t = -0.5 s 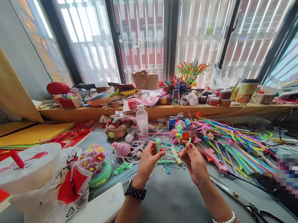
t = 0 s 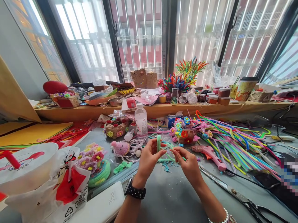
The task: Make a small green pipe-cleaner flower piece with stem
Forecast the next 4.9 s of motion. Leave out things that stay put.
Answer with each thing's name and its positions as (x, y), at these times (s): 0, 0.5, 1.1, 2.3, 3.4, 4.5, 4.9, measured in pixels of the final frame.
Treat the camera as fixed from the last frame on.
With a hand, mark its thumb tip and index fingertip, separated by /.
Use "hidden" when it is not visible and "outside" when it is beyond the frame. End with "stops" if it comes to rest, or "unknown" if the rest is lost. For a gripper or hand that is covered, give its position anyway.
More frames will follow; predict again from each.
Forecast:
light green pipe-cleaner piece: (160, 144) (159, 144) (157, 144) (155, 146) (171, 151) (159, 148) (163, 151)
left hand: (167, 150)/(162, 142) (165, 148)/(161, 141) (163, 148)/(159, 143) (162, 147)/(156, 143) (173, 156)/(173, 162) (150, 154)/(154, 154) (165, 158)/(167, 156)
right hand: (174, 152)/(171, 154) (172, 154)/(168, 154) (168, 157)/(165, 152) (168, 157)/(165, 159) (175, 152)/(174, 152) (174, 151)/(173, 148) (173, 151)/(171, 152)

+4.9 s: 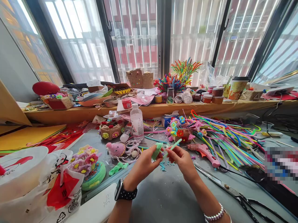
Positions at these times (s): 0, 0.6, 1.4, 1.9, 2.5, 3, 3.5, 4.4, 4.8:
light green pipe-cleaner piece: (158, 151) (154, 148) (165, 155) (158, 146) (164, 148) (159, 147) (158, 145) (162, 150) (164, 153)
left hand: (160, 158)/(162, 156) (158, 154)/(157, 148) (171, 160)/(171, 165) (164, 150)/(164, 151) (167, 152)/(171, 153) (163, 147)/(167, 155) (161, 147)/(165, 152) (165, 152)/(167, 161) (166, 158)/(168, 165)
right hand: (168, 151)/(166, 151) (171, 150)/(169, 149) (168, 152)/(165, 151) (180, 144)/(179, 142) (178, 145)/(178, 146) (178, 145)/(183, 139) (171, 149)/(170, 151) (169, 155)/(165, 145) (167, 157)/(163, 150)

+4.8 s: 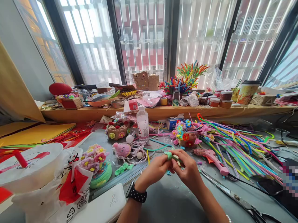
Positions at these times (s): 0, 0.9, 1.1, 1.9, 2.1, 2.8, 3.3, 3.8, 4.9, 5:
left hand: (172, 161)/(173, 168) (173, 165)/(175, 172) (172, 164)/(171, 173) (173, 155)/(173, 159) (171, 153)/(173, 155) (174, 155)/(176, 168) (171, 153)/(171, 162) (168, 157)/(167, 162) (170, 157)/(169, 160) (170, 157)/(170, 161)
right hand: (173, 160)/(168, 153) (178, 154)/(174, 150) (180, 152)/(177, 150) (176, 154)/(172, 149) (174, 158)/(170, 150) (177, 157)/(171, 151) (174, 159)/(171, 148) (172, 163)/(165, 151) (173, 159)/(171, 159) (176, 159)/(172, 159)

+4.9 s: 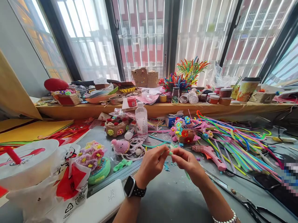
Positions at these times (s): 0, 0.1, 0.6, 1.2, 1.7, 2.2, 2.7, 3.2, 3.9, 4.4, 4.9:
light green pipe-cleaner piece: (170, 152) (171, 153) (172, 155) (174, 160) (172, 157) (167, 163) (164, 166) (167, 158) (166, 163) (164, 162) (172, 157)
left hand: (168, 153)/(168, 157) (169, 153)/(169, 157) (170, 155)/(170, 157) (172, 156)/(172, 161) (171, 155)/(169, 160) (167, 157)/(163, 169) (163, 161)/(157, 170) (170, 162)/(171, 158) (166, 158)/(158, 170) (165, 158)/(155, 169) (171, 157)/(176, 154)
right hand: (172, 156)/(170, 155) (175, 156)/(170, 156) (176, 156)/(177, 160) (175, 159)/(175, 165) (173, 157)/(174, 163) (167, 166)/(169, 168) (165, 167)/(165, 166) (172, 160)/(172, 164) (170, 164)/(168, 165) (170, 162)/(168, 164) (173, 157)/(171, 160)

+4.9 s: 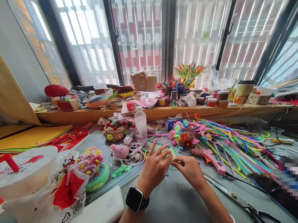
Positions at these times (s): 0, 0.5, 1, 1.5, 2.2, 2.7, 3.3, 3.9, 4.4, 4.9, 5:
light green pipe-cleaner piece: (171, 161) (172, 165) (169, 164) (166, 164) (171, 162) (171, 160) (165, 164) (164, 169) (162, 163) (165, 160) (164, 159)
left hand: (170, 162)/(175, 158) (167, 164)/(175, 165) (166, 164)/(166, 168) (165, 161)/(162, 174) (166, 164)/(172, 162) (165, 162)/(169, 164) (164, 164)/(158, 172) (162, 167)/(156, 177) (163, 160)/(154, 167) (161, 160)/(160, 170) (159, 161)/(161, 166)
right hand: (172, 162)/(171, 165) (173, 166)/(173, 170) (169, 166)/(171, 171) (169, 163)/(169, 167) (171, 162)/(170, 166) (172, 160)/(170, 166) (167, 168)/(168, 172) (165, 170)/(167, 173) (167, 165)/(165, 162) (171, 160)/(169, 158) (172, 159)/(171, 158)

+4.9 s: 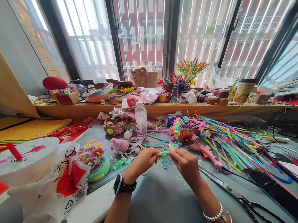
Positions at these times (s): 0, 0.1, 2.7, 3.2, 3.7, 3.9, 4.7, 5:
light green pipe-cleaner piece: (164, 154) (164, 153) (157, 133) (156, 131) (158, 131) (158, 129) (168, 138) (169, 138)
large black-handled scissors: (234, 193) (234, 193) hidden hidden hidden (174, 171) (172, 170) (172, 173)
left hand: (161, 154)/(159, 163) (159, 155)/(160, 159) (153, 141)/(152, 138) (152, 140)/(150, 135) (152, 138)/(150, 138) (150, 138)/(148, 138) (159, 142)/(158, 144) (159, 142)/(160, 148)

